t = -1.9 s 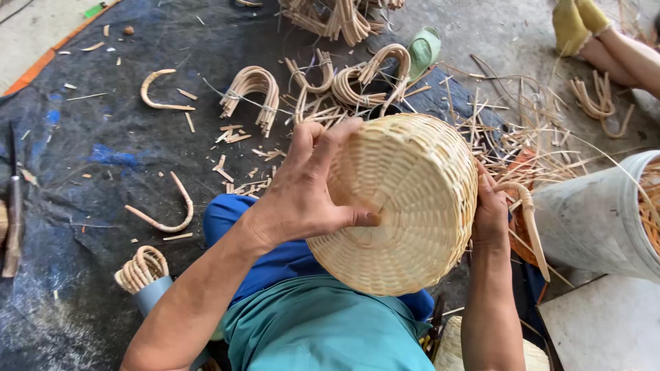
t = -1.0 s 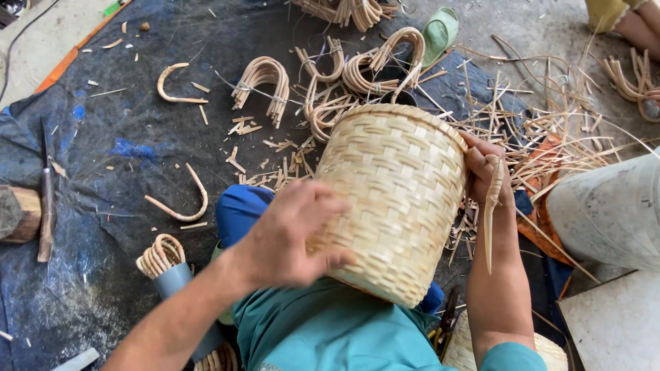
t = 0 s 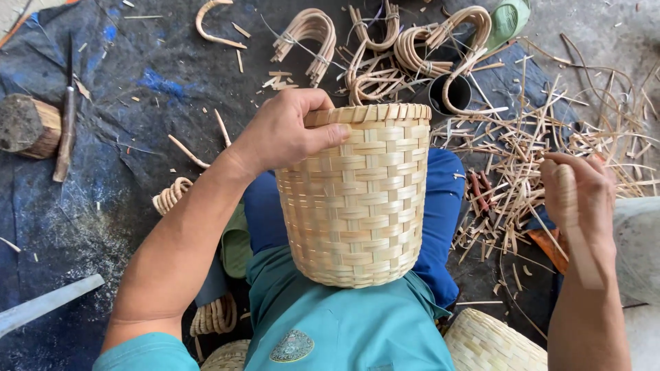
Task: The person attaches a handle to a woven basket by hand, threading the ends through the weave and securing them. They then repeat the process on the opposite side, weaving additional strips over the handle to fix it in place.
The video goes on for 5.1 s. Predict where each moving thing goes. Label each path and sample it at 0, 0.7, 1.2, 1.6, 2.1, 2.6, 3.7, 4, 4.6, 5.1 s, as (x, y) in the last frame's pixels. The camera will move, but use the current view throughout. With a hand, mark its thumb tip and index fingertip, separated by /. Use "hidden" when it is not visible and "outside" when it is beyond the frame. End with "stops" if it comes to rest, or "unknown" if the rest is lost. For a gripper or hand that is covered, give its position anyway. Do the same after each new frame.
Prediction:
woven bamboo basket: (354, 196) (368, 203) (377, 205) (372, 201) (373, 199) (376, 190) (395, 188) stops
U-shaped rattan handle: (565, 185) (611, 164) (435, 103) (403, 105) (404, 110) (415, 106) (443, 118) (447, 116) (450, 106) (443, 116)
left hand: (346, 133)/(330, 132) (368, 131)/(352, 125) (384, 133)/(371, 126) (372, 130)/(362, 125) (372, 129)/(362, 120) (365, 149)/(373, 91) (391, 216)/(367, 135) (396, 219)/(387, 179) (414, 239)/(390, 173) (410, 239)/(387, 173)
right hand: (553, 162)/(556, 160) outside/(648, 112) (453, 116)/(448, 80) (415, 104)/(411, 96) (405, 116)/(398, 100) (420, 107)/(410, 97) (452, 119)/(445, 108) (457, 117)/(446, 106) (462, 105)/(447, 103) (453, 116)/(442, 104)

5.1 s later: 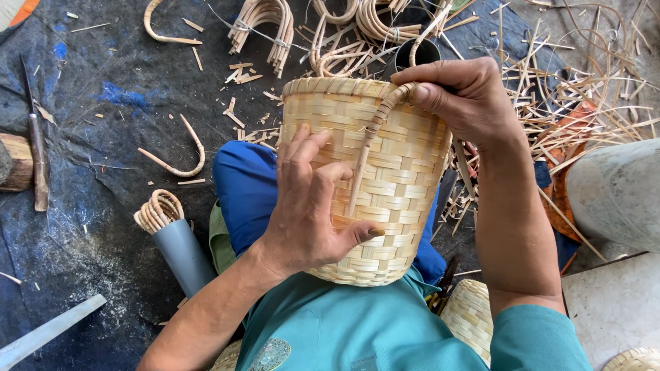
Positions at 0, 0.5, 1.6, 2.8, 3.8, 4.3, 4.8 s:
woven bamboo basket: (364, 181) (359, 184) (360, 178) (358, 182) (361, 195) (367, 197) (367, 194)
U-shaped rattan handle: (404, 92) (405, 97) (393, 93) (392, 97) (396, 106) (441, 60) (442, 59)
left hand: (381, 233)/(347, 166) (387, 229)/(350, 166) (332, 229)/(335, 167) (340, 230)/(334, 168) (367, 237)/(337, 173) (384, 242)/(345, 178) (384, 237)/(350, 177)
right hand: (414, 91)/(403, 78) (413, 100)/(402, 86) (402, 91)/(396, 83) (399, 97)/(391, 84) (406, 104)/(391, 92) (450, 51)/(445, 47) (463, 61)/(458, 53)

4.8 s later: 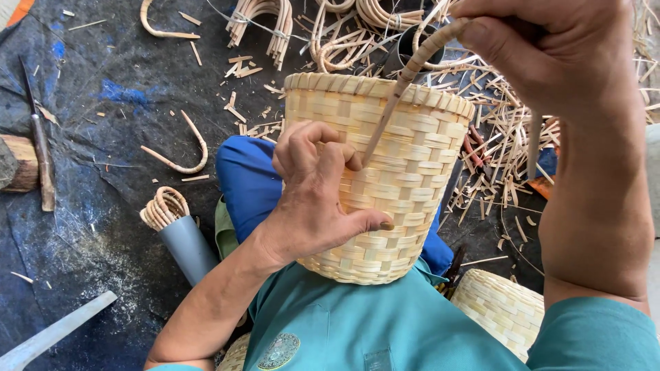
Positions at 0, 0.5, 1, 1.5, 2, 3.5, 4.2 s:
woven bamboo basket: (372, 179) (375, 181) (372, 179) (372, 181) (379, 177) (349, 185) (347, 184)
U-shaped rattan handle: (450, 32) (429, 52) (410, 70) (402, 72) (404, 87) (361, 84) (349, 84)
left hand: (390, 222)/(354, 162) (391, 228)/(357, 170) (388, 236)/(349, 188) (395, 229)/(348, 196) (396, 227)/(351, 189) (335, 89)/(336, 85) (334, 87)/(334, 84)
right hand: (472, 34)/(467, 25) (436, 51)/(432, 47) (418, 71)/(420, 57) (408, 74)/(408, 67) (418, 94)/(412, 81) (411, 170)/(395, 144) (374, 177)/(391, 143)

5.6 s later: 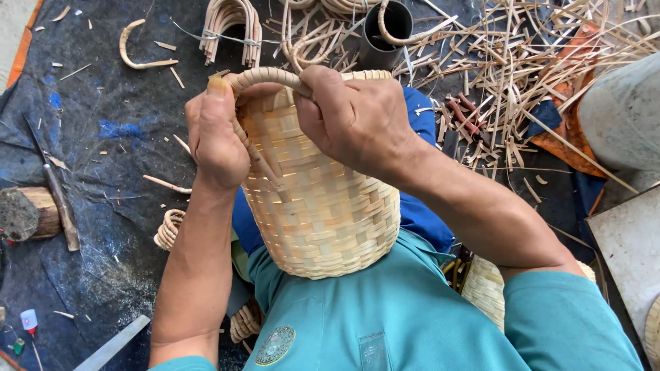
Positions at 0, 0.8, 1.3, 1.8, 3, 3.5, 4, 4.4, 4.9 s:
woven bamboo basket: (320, 179) (322, 173) (329, 171) (334, 164) (329, 156) (331, 158) (324, 159) (320, 169) (319, 177)
U-shaped rattan handle: (268, 76) (267, 72) (274, 83) (303, 76) (273, 71) (277, 77) (271, 91) (306, 71) (302, 109)
left hand: (215, 85)/(274, 83) (218, 88)/(270, 85) (219, 89)/(278, 88) (266, 75)/(299, 70) (360, 209)/(337, 191) (364, 205)/(340, 184) (357, 197)/(328, 187) (253, 127)/(252, 73) (314, 170)/(290, 88)
right hand: (301, 94)/(311, 80) (290, 85)/(305, 84) (292, 90)/(307, 80) (328, 97)/(342, 79) (285, 87)/(308, 80) (283, 90)/(317, 86) (291, 102)/(307, 100) (329, 77)/(337, 68) (312, 92)/(305, 95)

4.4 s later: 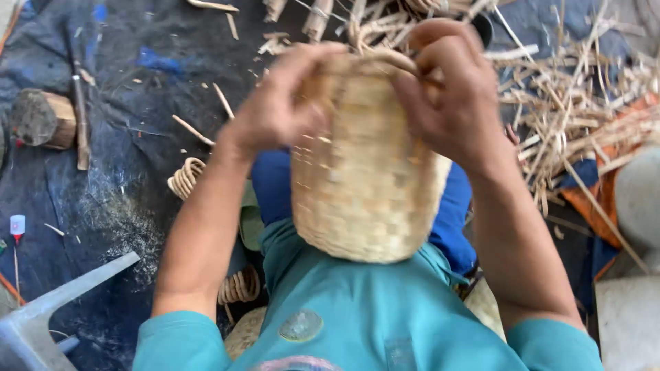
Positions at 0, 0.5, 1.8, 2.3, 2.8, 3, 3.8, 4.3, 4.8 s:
woven bamboo basket: (368, 160) (360, 168) (355, 170) (445, 157) (428, 158) (427, 158) (405, 147) (408, 140) (410, 139)
U-shaped rattan handle: (387, 60) (366, 97) (354, 109) (344, 144) (327, 141) (327, 145) (312, 139) (309, 129) (309, 126)
left hand: (316, 100)/(327, 48) (356, 160)/(357, 74) (345, 134)/(336, 94) (353, 174)/(333, 117) (368, 211)/(360, 153) (372, 210)/(349, 177) (369, 203)/(313, 114) (376, 191)/(327, 120) (372, 177)/(330, 121)
right hand: (406, 73)/(419, 66) (382, 83)/(374, 84) (436, 116)/(438, 62) (596, 82)/(507, 86) (544, 88)/(483, 96) (538, 87)/(480, 95) (467, 99)/(467, 85) (513, 85)/(473, 87) (508, 81)/(469, 83)

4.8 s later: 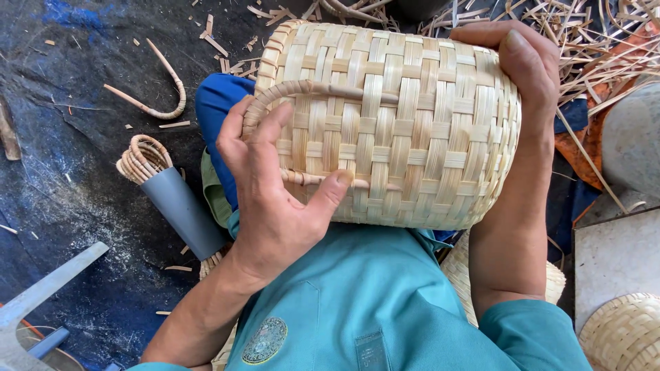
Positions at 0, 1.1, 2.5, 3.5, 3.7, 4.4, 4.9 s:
woven bamboo basket: (388, 126) (405, 118) (403, 119) (421, 123) (439, 121) (336, 108) (267, 94)
U-shaped rattan handle: (255, 115) (290, 70) (275, 132) (286, 149) (301, 181) hidden hidden
left hand: (341, 176)/(282, 109) (296, 100)/(283, 41) (352, 209)/(264, 108) (302, 184)/(267, 113) (265, 215)/(257, 99) (245, 22)/(257, 13) (147, 73)/(156, 51)
right hand: (517, 48)/(465, 41) (528, 15)/(468, 29) (550, 88)/(498, 63) (547, 91)/(508, 65) (587, 99)/(513, 71) (496, 238)/(458, 206) (509, 145)/(504, 146)

